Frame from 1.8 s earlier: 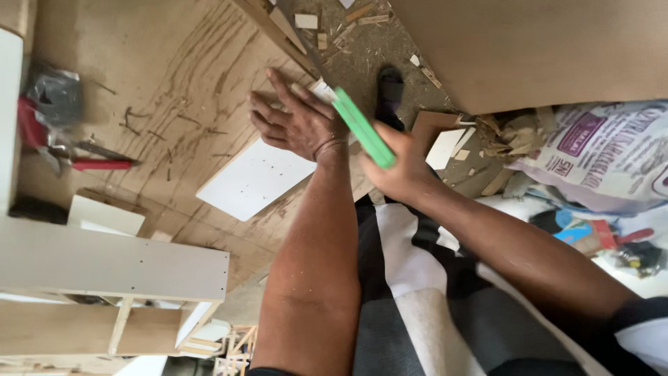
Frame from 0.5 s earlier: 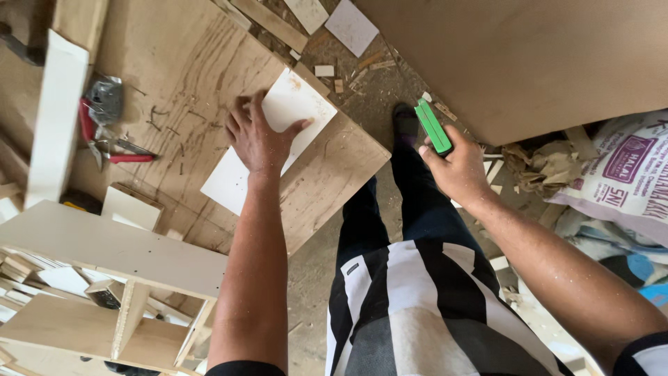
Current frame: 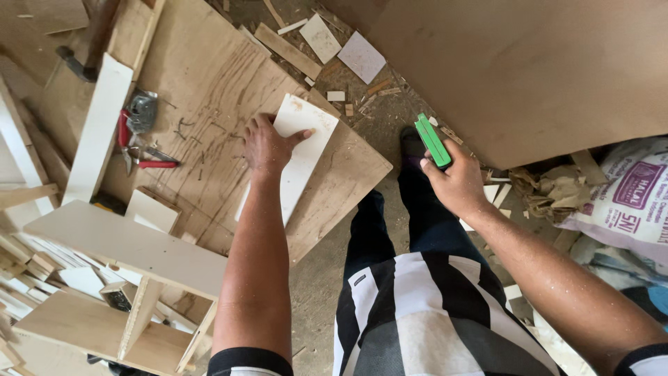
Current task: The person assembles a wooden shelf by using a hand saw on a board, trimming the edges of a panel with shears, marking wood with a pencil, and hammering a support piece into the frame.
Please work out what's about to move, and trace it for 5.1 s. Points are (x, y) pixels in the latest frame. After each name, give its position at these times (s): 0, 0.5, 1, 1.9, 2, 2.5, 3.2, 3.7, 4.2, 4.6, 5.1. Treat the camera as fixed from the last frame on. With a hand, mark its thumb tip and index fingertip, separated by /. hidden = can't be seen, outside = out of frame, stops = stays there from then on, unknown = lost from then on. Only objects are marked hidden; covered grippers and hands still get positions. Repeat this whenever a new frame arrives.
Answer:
hand saw with green handle: (427, 134) (387, 88) (330, 111) outside stops
white laminated board: (295, 157) (284, 166) (278, 183) (288, 302) (293, 294) (282, 278) (310, 300) (293, 322) (285, 348) (292, 353) (312, 355)
red-handled shears: (134, 153) (134, 153) (134, 153) (134, 153) (134, 153) (134, 153) (134, 153) (174, 163) (182, 149) (146, 148) (234, 281)
left hand: (313, 136)/(270, 121) (275, 115)/(247, 120) (262, 141)/(240, 149) (306, 288)/(282, 285) (309, 291)/(283, 290) (329, 290)/(274, 291) (252, 297)/(265, 294) (250, 328)/(267, 318) (268, 357)/(275, 348) (273, 365)/(282, 352) (289, 370)/(302, 354)
right hand: (424, 163)/(431, 155) (403, 178)/(414, 160) (374, 193)/(375, 167) (284, 291)/(290, 283) (287, 258)/(285, 260) (300, 295)/(286, 257) (233, 226)/(199, 182) (214, 173)/(151, 132) (208, 152)/(161, 121) (159, 158)/(158, 142) (255, 282)/(240, 270)

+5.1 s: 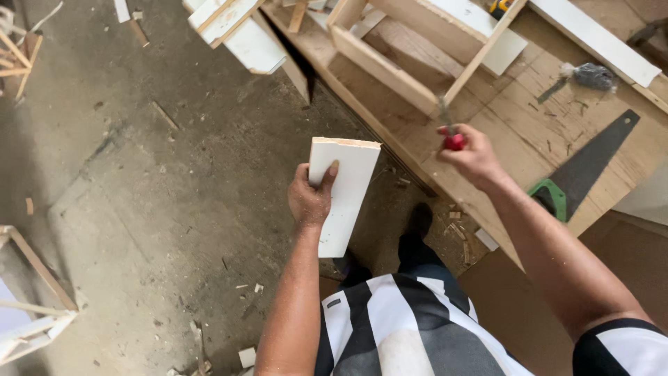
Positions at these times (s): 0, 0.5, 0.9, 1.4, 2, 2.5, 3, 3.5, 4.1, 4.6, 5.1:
white laminated board: (344, 194) (319, 212) (319, 218) (318, 213) (315, 213) (317, 212) (321, 219) (319, 214) (325, 216) (329, 222) (334, 215)
red-handled shears: (451, 133) (359, 174) (345, 177) (342, 173) (331, 184) (340, 179) (345, 176) (343, 184) (359, 171) (351, 179) (401, 155)
left hand: (339, 169)/(324, 175) (313, 189)/(300, 194) (311, 195)/(299, 201) (311, 198)/(298, 202) (311, 200)/(298, 203) (315, 199)/(300, 202) (320, 202)/(308, 201) (320, 198)/(304, 201) (315, 202)/(306, 201) (312, 199)/(316, 197) (325, 180)/(322, 195)
right hand: (441, 151)/(445, 134) (387, 180)/(382, 154) (377, 181)/(375, 161) (376, 179)/(369, 156) (368, 181)/(366, 166) (373, 174)/(373, 164) (377, 168)/(375, 161) (373, 183)/(374, 170) (385, 162)/(385, 155) (382, 178)/(381, 159) (412, 170)/(425, 152)

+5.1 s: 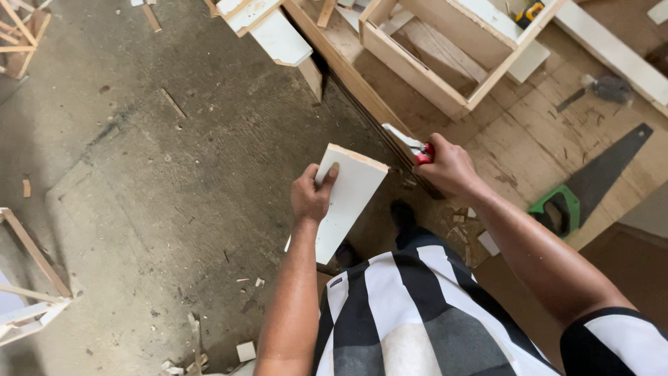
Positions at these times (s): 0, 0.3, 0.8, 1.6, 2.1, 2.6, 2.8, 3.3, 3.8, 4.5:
white laminated board: (342, 203) (364, 183) (376, 165) (385, 150) (383, 137) (379, 140) (406, 161) (401, 148) (402, 135) (355, 115)
red-handled shears: (415, 147) (465, 146) (522, 158) (581, 141) (550, 149) (511, 113) (478, 74) (469, 52) (456, 49) (445, 107)
left hand: (338, 168)/(330, 183) (356, 142)/(350, 154) (366, 105)/(366, 122) (389, 86)/(395, 99) (385, 76)/(385, 97) (392, 82)/(393, 101) (452, 104)/(439, 116) (447, 82)/(427, 101) (412, 68)/(399, 103) (375, 99)/(343, 90)
right hand: (417, 164)/(430, 149) (452, 167)/(472, 157) (507, 166)/(531, 160) (481, 87)/(473, 97) (533, 159)/(561, 156) (518, 106)/(507, 111) (490, 73)/(468, 80) (465, 68)/(466, 77) (447, 80)/(428, 85) (440, 122)/(418, 115)

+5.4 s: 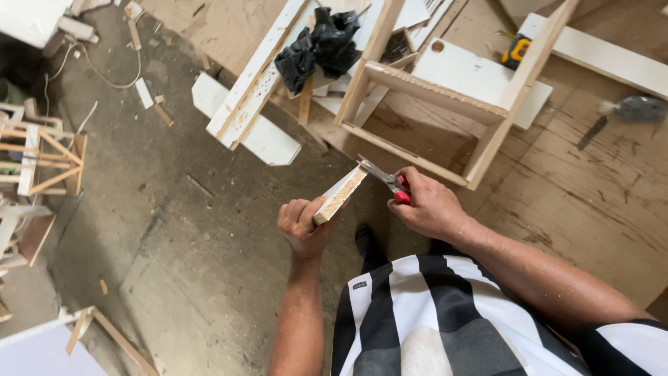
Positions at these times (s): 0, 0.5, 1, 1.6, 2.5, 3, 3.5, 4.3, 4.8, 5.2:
white laminated board: (336, 196) (327, 220) (328, 230) (333, 220) (337, 207) (343, 203) (330, 195) (389, 152) (397, 141) (428, 163)
red-handled shears: (390, 182) (387, 185) (379, 195) (387, 187) (589, 184) (637, 187) stops
wooden shelf frame: (436, 92) (436, 92) (436, 92) (436, 92) (436, 92) (436, 92) (436, 92) (436, 92) (512, 71) (550, 107)
left hand: (343, 204)/(325, 200) (335, 224)/(319, 230) (334, 233)/(315, 232) (332, 219)/(320, 220) (270, 193)/(299, 194) (270, 211)/(290, 200) (296, 197)/(307, 198) (389, 122)/(370, 137) (405, 96)/(394, 109) (435, 118)/(422, 141)
right hand: (392, 205)/(400, 179) (393, 203)/(397, 189) (397, 200)/(380, 181) (398, 192)/(398, 180) (566, 186)/(606, 182) (507, 161)/(516, 149) (358, 201)/(360, 168) (486, 114)/(531, 77) (548, 156)/(567, 141) (596, 187)/(613, 171)

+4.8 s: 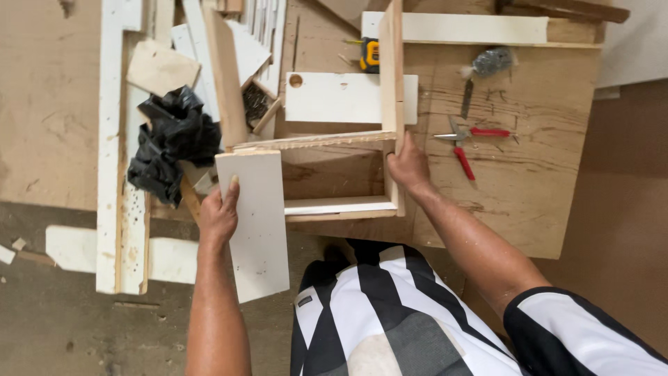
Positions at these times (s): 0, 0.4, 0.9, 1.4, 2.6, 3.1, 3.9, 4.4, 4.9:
white laminated board: (257, 222) (299, 231) (341, 227) (348, 200) (288, 177) (297, 175) (315, 162) (434, 115) (417, 99)
wooden shelf frame: (313, 139) (362, 157) (399, 159) (407, 158) (390, 168) (394, 171) stops
white panel with round hole: (347, 98) (347, 98) (347, 98) (347, 98) (371, 126) (361, 150) (370, 173) stops
left hand: (235, 182)/(237, 188) (276, 191)/(281, 207) (322, 184)/(317, 195) (332, 167)/(317, 181) (316, 149)/(304, 163) (322, 143)/(309, 155) (327, 119)/(314, 141) (384, 145)/(363, 118) (365, 120)/(347, 108)
right hand: (396, 155)/(404, 133) (440, 173)/(446, 150) (464, 178)/(475, 160) (431, 147)/(445, 116) (363, 152)/(366, 92) (365, 166)/(372, 113) (385, 139)/(390, 114) (472, 113)/(473, 104) (467, 108)/(472, 98)

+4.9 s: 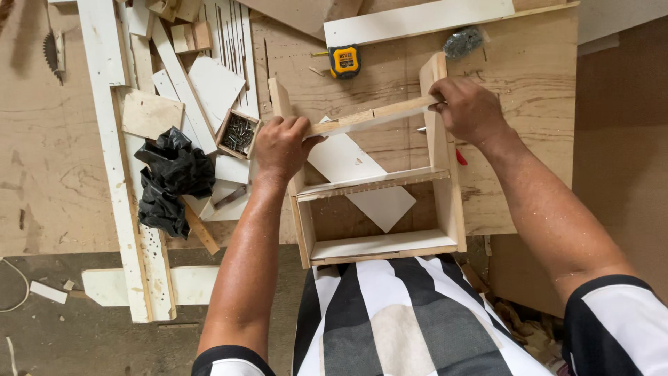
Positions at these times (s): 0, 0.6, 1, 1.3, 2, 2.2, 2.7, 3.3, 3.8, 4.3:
white laminated board: (367, 118) (352, 126) (337, 125) (339, 122) (339, 121) (338, 119) (355, 115) (400, 99) stops
red-handled shears: (459, 156) (459, 156) (459, 156) (459, 156) (459, 156) (459, 156) (459, 156) (500, 102) (499, 82) (499, 70)
left hand: (325, 141)/(303, 133) (319, 139)/(293, 117) (297, 138)/(283, 125) (300, 134)/(287, 121) (291, 134)/(272, 111) (289, 121)/(283, 103) (294, 116)/(293, 110) (314, 153)/(302, 143) (307, 169)/(302, 158) (305, 181)/(298, 172)
right hand: (434, 106)/(437, 95) (402, 125)/(407, 112) (403, 122)/(407, 113) (405, 123)/(414, 114) (404, 121)/(410, 111) (401, 122)/(407, 112) (404, 120)/(409, 115) (471, 145)/(475, 103) (479, 118)/(502, 84) (469, 123)/(465, 125)

